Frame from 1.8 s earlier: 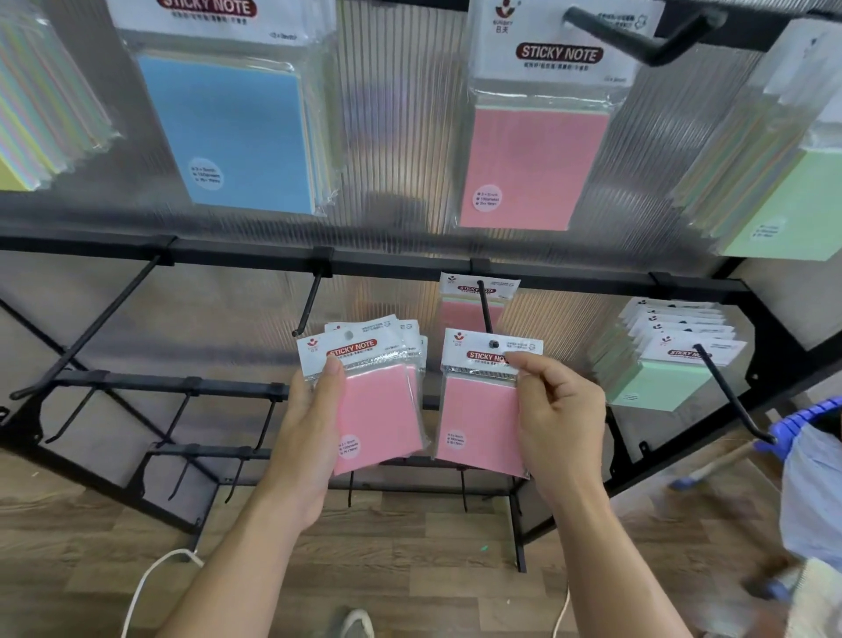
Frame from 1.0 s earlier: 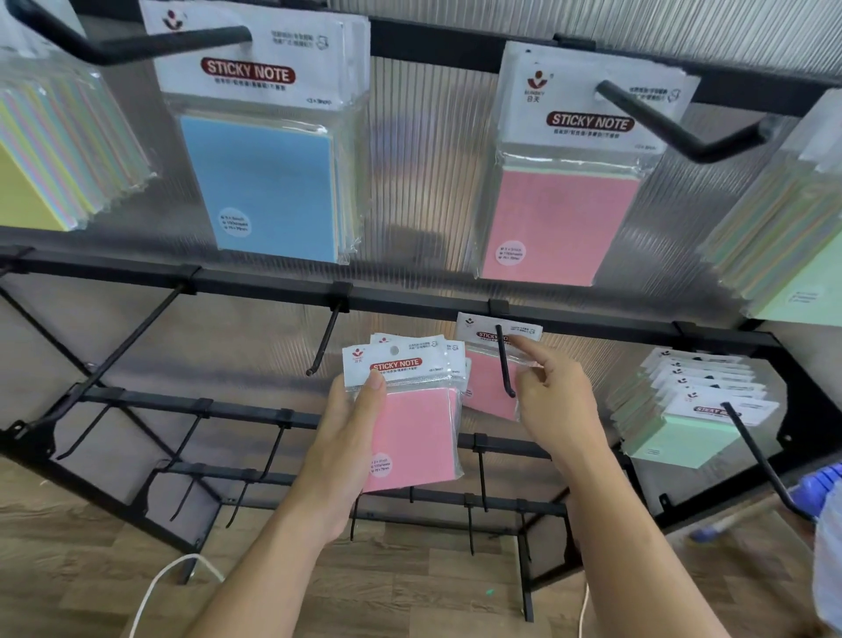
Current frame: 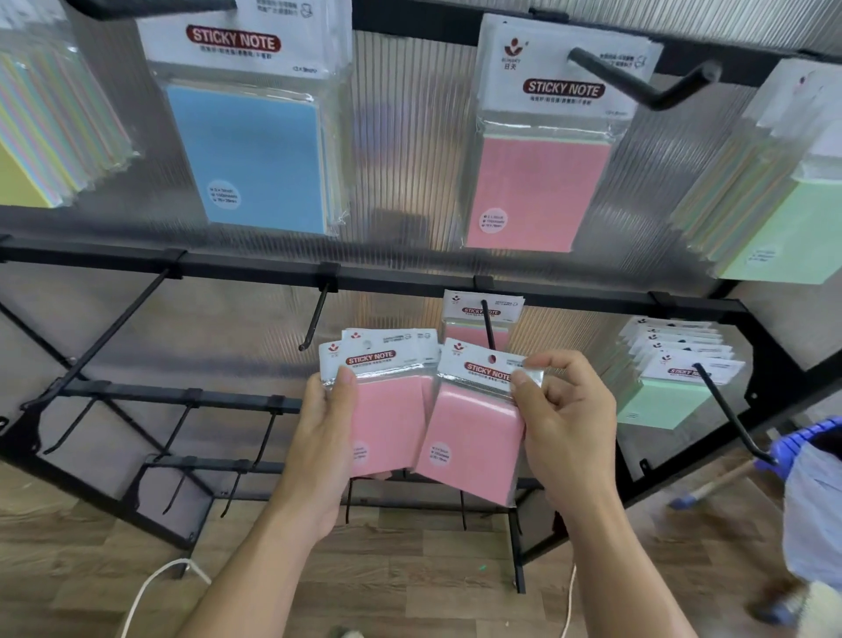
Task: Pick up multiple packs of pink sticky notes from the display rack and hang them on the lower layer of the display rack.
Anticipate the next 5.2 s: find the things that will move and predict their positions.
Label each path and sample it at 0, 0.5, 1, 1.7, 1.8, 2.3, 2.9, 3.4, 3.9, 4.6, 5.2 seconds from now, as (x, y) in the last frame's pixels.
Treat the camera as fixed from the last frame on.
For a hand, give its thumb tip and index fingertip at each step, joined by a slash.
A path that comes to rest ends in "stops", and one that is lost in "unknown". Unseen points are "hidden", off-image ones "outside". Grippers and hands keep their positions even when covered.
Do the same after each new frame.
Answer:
stack of pink sticky note packs: (384, 405) (374, 404) (394, 392) (416, 390) (416, 396) (386, 397) (386, 387) (390, 384) (389, 381) (424, 369) (392, 382)
pink sticky note pack: (475, 425) (483, 400) (476, 344) (482, 317) (482, 317) (482, 317) (482, 317) (482, 317) hidden hidden hidden
pink sticky note pack: (384, 408) (373, 405) (392, 389) (418, 387) (421, 396) (462, 412) (488, 414) (498, 409) (481, 356) (490, 315) (490, 315)
pink sticky note pack: hidden hidden hidden hidden hidden (385, 399) (385, 387) (389, 383) (389, 379) (439, 369) (485, 414)
left hand: (347, 368)/(371, 367) (333, 369)/(353, 366) (351, 355)/(372, 351) (392, 346)/(401, 343) (404, 367)/(402, 352) (356, 370)/(374, 373) (343, 361)/(358, 364) (347, 358)/(360, 363) (348, 355)/(363, 359) (401, 347)/(404, 340) (352, 361)/(356, 357)
right hand: (517, 374)/(521, 369) (521, 371)/(499, 358) (515, 340)/(496, 314) (451, 342)/(458, 354) (442, 356)/(465, 367) (505, 364)/(522, 355) (521, 379)/(504, 368) (524, 373)/(509, 361) (519, 353)/(497, 320) (470, 320)/(473, 346) (524, 364)/(540, 350)

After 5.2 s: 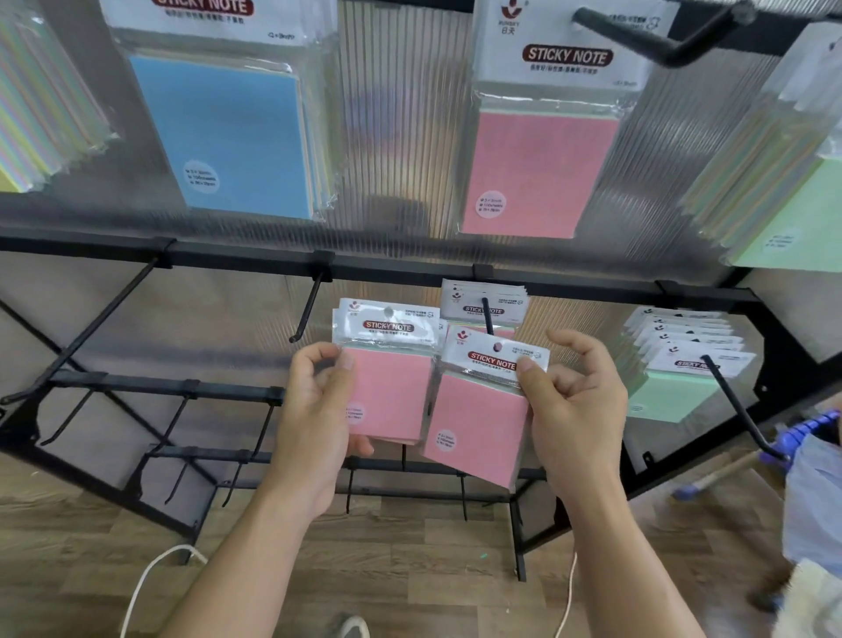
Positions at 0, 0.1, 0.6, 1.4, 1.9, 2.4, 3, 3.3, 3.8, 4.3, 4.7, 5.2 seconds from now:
stack of pink sticky note packs: (387, 375) (388, 376) (386, 372) (415, 358) (393, 385) (378, 386) (397, 379) (423, 363) (413, 333) (389, 370) (397, 369) (399, 368)
pink sticky note pack: (483, 409) (487, 414) (480, 365) (489, 308) (489, 308) (489, 308) hidden hidden hidden hidden hidden hidden
pink sticky note pack: (388, 376) (389, 377) (387, 369) (434, 339) (474, 407) (482, 414) (484, 342) (497, 326) stops
pink sticky note pack: hidden hidden hidden hidden (396, 386) (380, 387) (404, 379) (429, 360) (462, 389) (486, 408) (489, 405) (496, 403)
left hand: (345, 353)/(350, 349) (347, 355)/(351, 349) (345, 351)/(348, 347) (397, 334)/(397, 329) (361, 360)/(363, 355) (326, 370)/(327, 359) (355, 359)/(355, 349) (375, 340)/(377, 333) (407, 358)/(407, 351) (349, 365)/(353, 345) (356, 360)/(359, 342) (359, 357)/(363, 339)
right hand: (525, 357)/(541, 342) (527, 359)/(540, 348) (522, 361)/(494, 337) (472, 308)/(476, 340) (511, 352)/(513, 357) (521, 367)/(513, 367) (520, 350)/(502, 312) (525, 322)/(508, 330) (514, 357)/(528, 346) (535, 373)/(510, 365) stops

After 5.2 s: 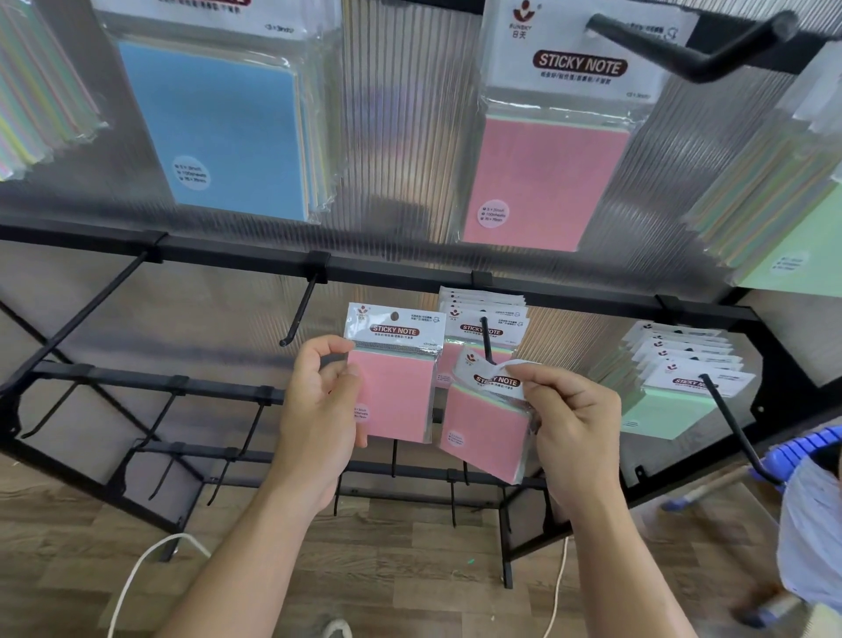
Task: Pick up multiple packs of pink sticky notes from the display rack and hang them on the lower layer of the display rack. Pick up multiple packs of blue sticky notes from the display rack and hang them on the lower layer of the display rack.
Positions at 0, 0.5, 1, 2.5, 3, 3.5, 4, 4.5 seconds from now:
stack of pink sticky note packs: (392, 375) (390, 379) (398, 376) (473, 366) (452, 366) (452, 366) hidden hidden
pink sticky note pack: (489, 416) (486, 420) (476, 360) hidden hidden hidden hidden hidden
left hand: (351, 362)/(356, 345) (349, 368)/(354, 350) (357, 362)/(360, 345) (445, 355)/(450, 310) (366, 405)/(354, 341) outside outside outside
right hand: (530, 385)/(506, 373) (525, 380)/(507, 366) (518, 350)/(491, 320) (504, 321)/(510, 323) (441, 338)/(454, 274) outside outside outside

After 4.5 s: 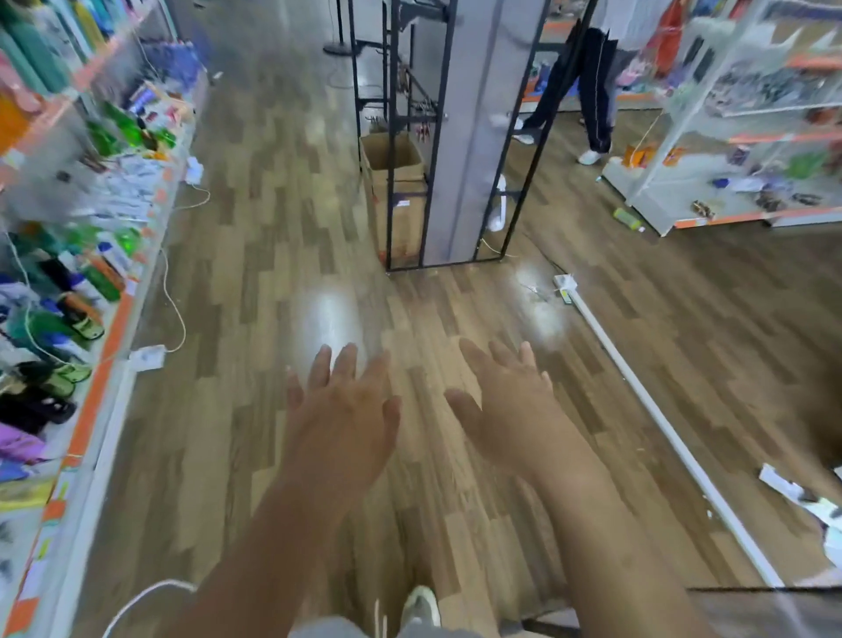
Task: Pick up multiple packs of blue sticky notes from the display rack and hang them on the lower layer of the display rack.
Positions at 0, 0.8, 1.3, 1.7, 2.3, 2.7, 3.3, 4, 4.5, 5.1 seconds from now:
stack of blue sticky note packs: hidden outside outside outside outside outside outside outside (339, 0) (368, 63)
blue sticky note pack: hidden hidden hidden hidden outside outside outside outside outside (360, 29)
left hand: (397, 388)/(385, 339) (295, 107)/(294, 97) (318, 26)/(318, 21) outside outside outside outside outside outside/(355, 11) (367, 61)/(386, 83)
right hand: (453, 380)/(459, 331) (319, 114)/(338, 101) (336, 40)/(350, 33) (338, 9)/(353, 3) (377, 4)/(397, 1) (394, 2)/outside outside outside outside/(341, 1) (364, 52)/(357, 59)

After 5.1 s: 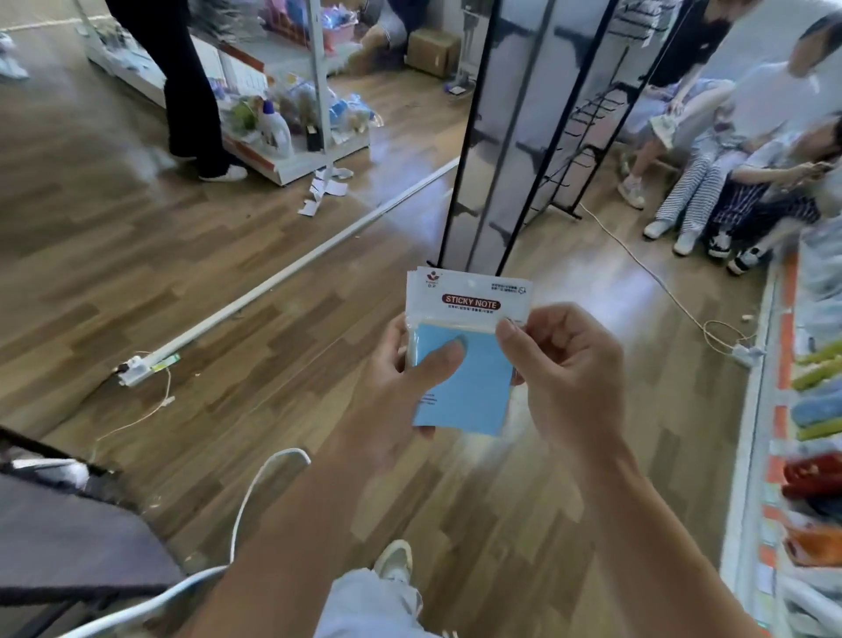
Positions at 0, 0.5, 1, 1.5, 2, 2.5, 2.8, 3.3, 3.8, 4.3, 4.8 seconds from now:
stack of blue sticky note packs: (464, 353) (580, 178) (642, 101) (662, 57) (691, 45) (672, 36) (650, 46) (652, 44) (649, 41) (652, 34) (658, 41)
blue sticky note pack: (467, 354) (612, 165) (676, 90) (692, 44) (717, 31) (692, 24) (677, 25) (660, 36) (638, 29) (658, 2) (658, 2)
blue sticky note pack: hidden hidden hidden hidden hidden hidden (656, 40) (659, 37) (656, 34) (658, 28) (676, 27)
left hand: (464, 355)/(450, 325) (582, 139)/(579, 170) (645, 75)/(637, 102) (669, 38)/(663, 57) (700, 28)/(688, 45) (677, 18)/(669, 32) (651, 31)/(647, 40) (660, 25)/(644, 40) (657, 23)/(641, 39) (658, 16)/(643, 32) (662, 24)/(650, 37)
right hand: (503, 321)/(517, 336) (621, 160)/(628, 158) (685, 80)/(685, 85) (699, 34)/(700, 37) (720, 17)/(722, 16) (692, 9)/(696, 3) (674, 18)/(675, 9) (659, 28)/(657, 22) (642, 19)/(633, 15) outside (666, 14)/(671, 19)

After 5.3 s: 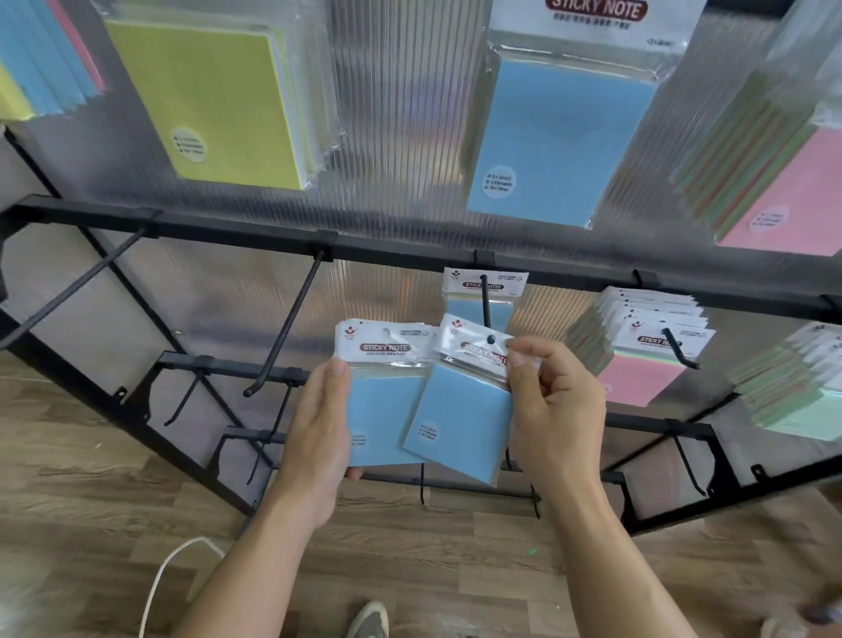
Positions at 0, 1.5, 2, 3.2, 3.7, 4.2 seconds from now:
stack of blue sticky note packs: (382, 395) (414, 375) (401, 382) (390, 369) (420, 375) (412, 387)
blue sticky note pack: (464, 403) (481, 301) (481, 301) hidden hidden hidden
blue sticky note pack: (382, 396) (414, 377) (439, 409) (476, 316) (480, 296) (480, 296)
blue sticky note pack: hidden hidden hidden (390, 370) (423, 376) (440, 408)
left hand: (338, 358)/(372, 366) (365, 338)/(399, 348) (380, 357)/(400, 358) (349, 340)/(371, 339) (389, 335)/(405, 348) (408, 368)/(409, 361)
right hand: (516, 353)/(503, 355) (502, 311)/(494, 332) (477, 357)/(493, 361) (510, 322)/(499, 287) (473, 325)/(476, 337) (494, 358)/(491, 369)

